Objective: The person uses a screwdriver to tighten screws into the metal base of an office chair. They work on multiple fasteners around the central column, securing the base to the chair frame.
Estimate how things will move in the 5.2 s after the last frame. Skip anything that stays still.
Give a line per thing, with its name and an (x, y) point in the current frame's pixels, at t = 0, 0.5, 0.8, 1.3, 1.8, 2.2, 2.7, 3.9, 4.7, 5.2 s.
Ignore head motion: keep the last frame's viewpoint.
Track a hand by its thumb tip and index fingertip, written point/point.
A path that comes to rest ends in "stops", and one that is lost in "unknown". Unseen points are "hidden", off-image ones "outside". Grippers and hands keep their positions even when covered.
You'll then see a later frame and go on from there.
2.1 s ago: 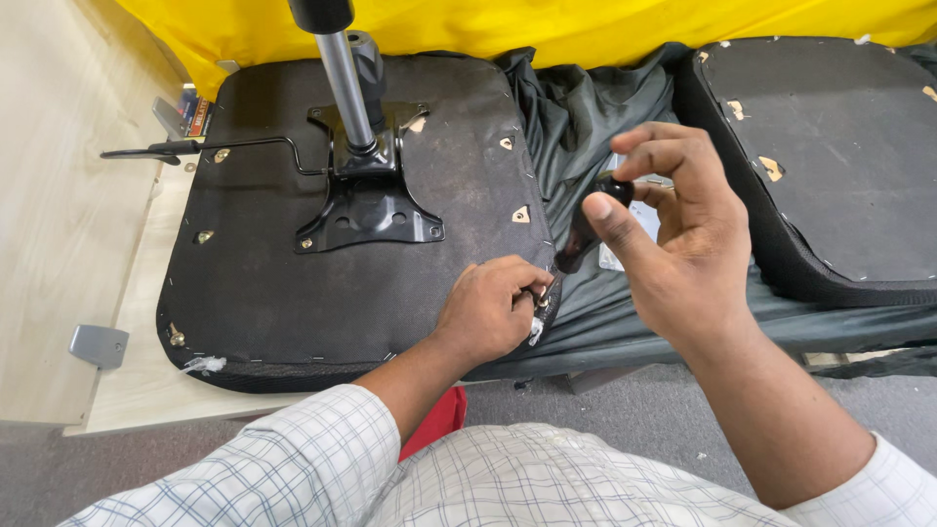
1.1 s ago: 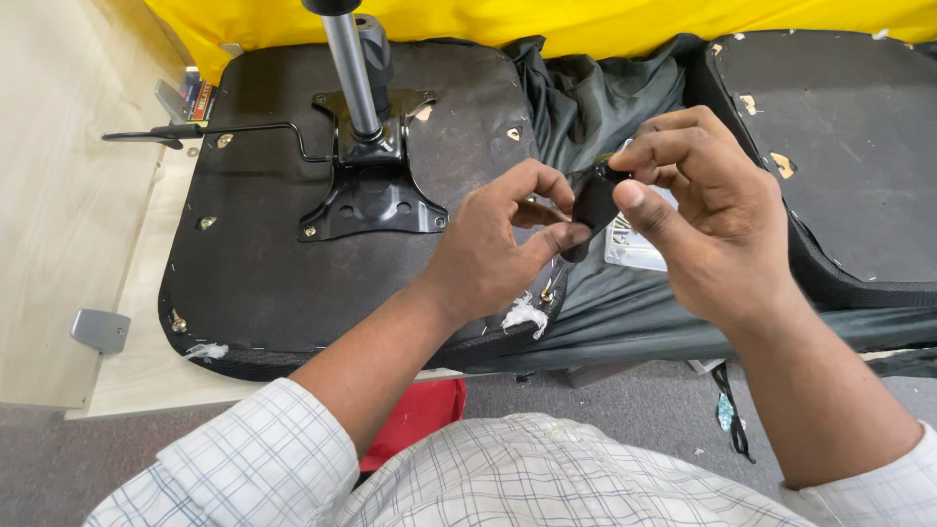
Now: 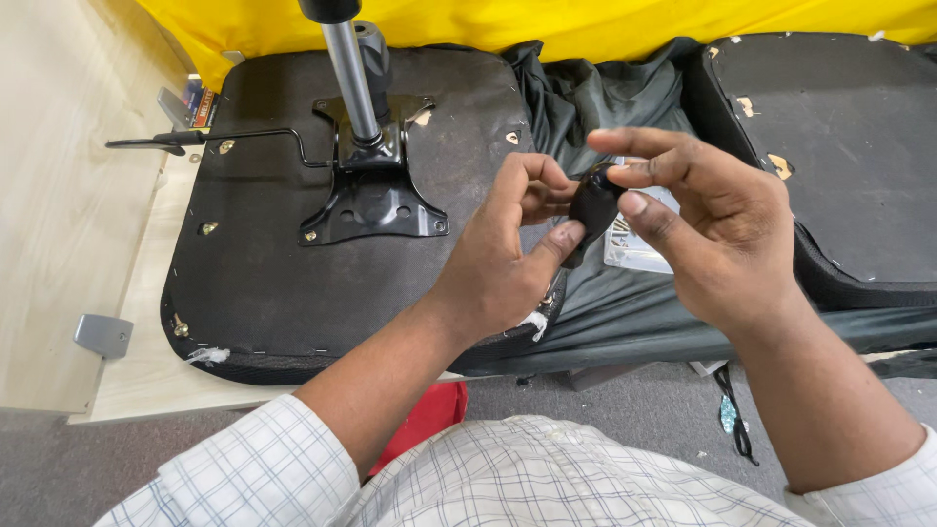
black-handled screwdriver: (587, 220) (598, 220) (596, 219) (583, 211) (569, 219) (591, 214) (600, 234) (583, 231) (593, 221) (587, 220)
left hand: (593, 224)/(568, 185) (592, 225)/(576, 171) (618, 253)/(598, 195) (603, 249)/(589, 192) (589, 227)/(583, 176) (590, 231)/(581, 184) (591, 252)/(598, 208) (611, 271)/(590, 230) (604, 267)/(594, 230) (589, 252)/(596, 228)
right hand: (627, 209)/(629, 193) (637, 201)/(615, 172) (591, 223)/(593, 177) (589, 214)/(610, 177) (591, 196)/(597, 153) (592, 220)/(617, 168) (635, 227)/(641, 192) (594, 239)/(566, 185) (581, 235)/(588, 185) (566, 239)/(586, 188)

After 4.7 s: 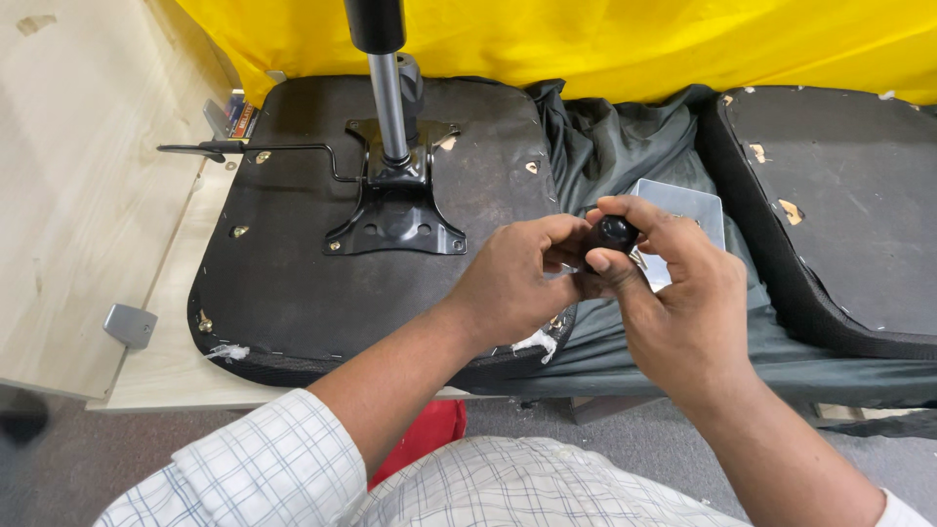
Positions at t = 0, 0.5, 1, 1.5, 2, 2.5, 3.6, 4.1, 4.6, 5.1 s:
black-handled screwdriver: (606, 243) (601, 242) (597, 243) (595, 271) (591, 271) (591, 280) (567, 275) (575, 279) (582, 278) (567, 282)
left hand: (615, 288)/(607, 252) (601, 273)/(609, 250) (611, 294)/(595, 254) (601, 332)/(582, 299) (554, 356)/(560, 326) (558, 344)/(555, 326) (556, 340)/(546, 333) stops
right hand: (595, 256)/(604, 209) (579, 259)/(601, 212) (588, 255)/(598, 205) (627, 247)/(603, 225) (609, 220)/(582, 248) (606, 212)/(595, 245) (562, 206)/(568, 257) (593, 213)/(578, 253) (546, 241)/(578, 291) (569, 191)/(577, 248)

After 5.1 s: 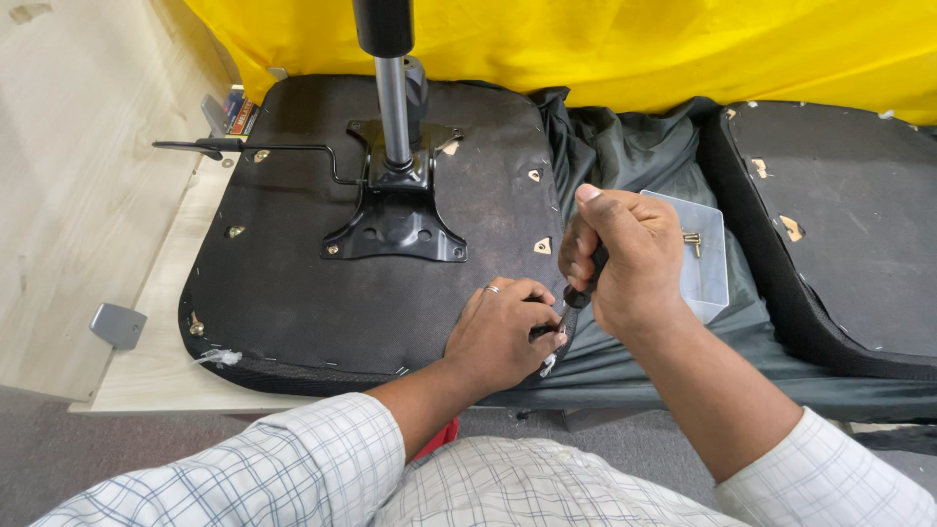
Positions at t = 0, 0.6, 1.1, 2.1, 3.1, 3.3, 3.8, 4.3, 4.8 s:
black-handled screwdriver: (584, 284) (583, 288) (586, 286) (691, 277) (697, 382) (745, 383) (792, 353) (779, 356) (778, 356)
clear plastic box of screws: (681, 255) (681, 255) (681, 255) (681, 255) (707, 240) (710, 244) (693, 260) (702, 254) (681, 260)
small metal screw: (561, 331) (560, 330) (563, 330) (584, 326) stops
left hand: (564, 341)/(556, 332) (563, 342)/(555, 336) (565, 340)/(558, 333) (555, 336)/(562, 326) (556, 330)/(570, 326) (555, 331)/(572, 325) (580, 306)/(588, 304) (660, 269)/(659, 270) (638, 267)/(637, 271)
right hand: (589, 194)/(595, 251) (590, 265)/(570, 268) (595, 218)/(592, 265) (759, 197)/(731, 233) (652, 278)/(654, 310) (669, 289)/(679, 312) (714, 278)/(709, 281) (691, 310)/(690, 299) (687, 314)/(689, 300)

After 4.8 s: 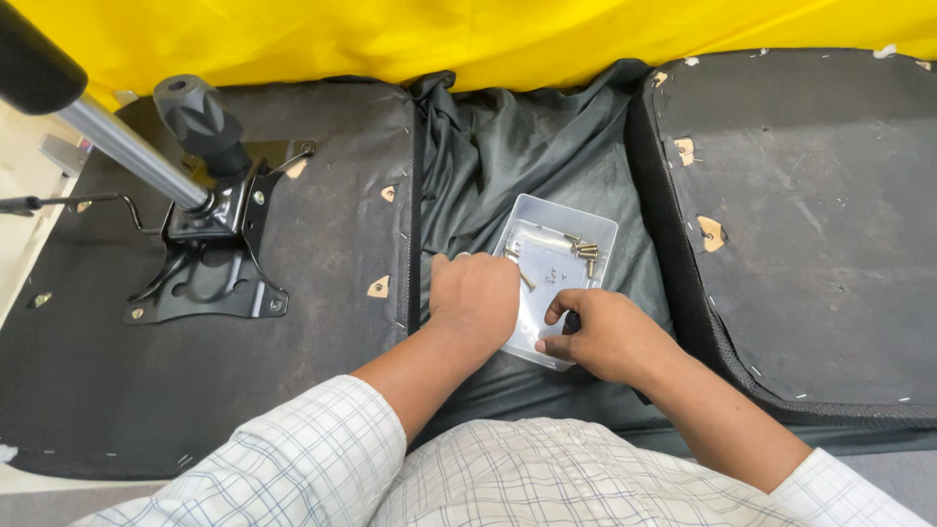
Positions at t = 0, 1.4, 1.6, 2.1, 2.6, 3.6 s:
black-handled screwdriver: (641, 395) (640, 397) (627, 371) (532, 294) (478, 266) (434, 222)
small metal screw: hidden hidden (460, 261) (397, 283) (403, 293) (417, 265)
left hand: (498, 292)/(501, 295) (505, 267)/(503, 255) (452, 261)/(459, 251) (399, 288)/(390, 262) (401, 300)/(402, 288) (417, 270)/(418, 261)
right hand: (542, 348)/(557, 326) (559, 314)/(571, 298) (572, 303)/(582, 277) (513, 248)/(533, 187) (467, 229)/(501, 171) (447, 205)/(471, 143)

